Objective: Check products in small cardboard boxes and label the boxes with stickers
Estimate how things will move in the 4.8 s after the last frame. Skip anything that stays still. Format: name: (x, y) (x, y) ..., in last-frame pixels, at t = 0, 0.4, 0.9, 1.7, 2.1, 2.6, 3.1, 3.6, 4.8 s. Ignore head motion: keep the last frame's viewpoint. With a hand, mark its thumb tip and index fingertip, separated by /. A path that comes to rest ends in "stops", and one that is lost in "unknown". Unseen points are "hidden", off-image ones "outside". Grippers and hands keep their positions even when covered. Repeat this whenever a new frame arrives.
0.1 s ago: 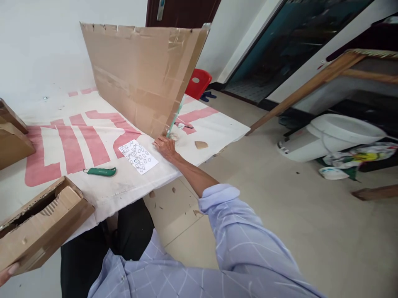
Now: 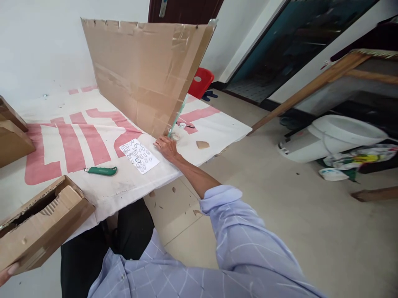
right hand: (154, 144)/(155, 146) (154, 147)/(155, 147) (157, 149)/(155, 150) (55, 231)/(49, 227) (61, 229)/(50, 222) (64, 226)/(57, 224) (65, 229)/(54, 217) (65, 233)/(55, 228) (68, 245)/(60, 246)

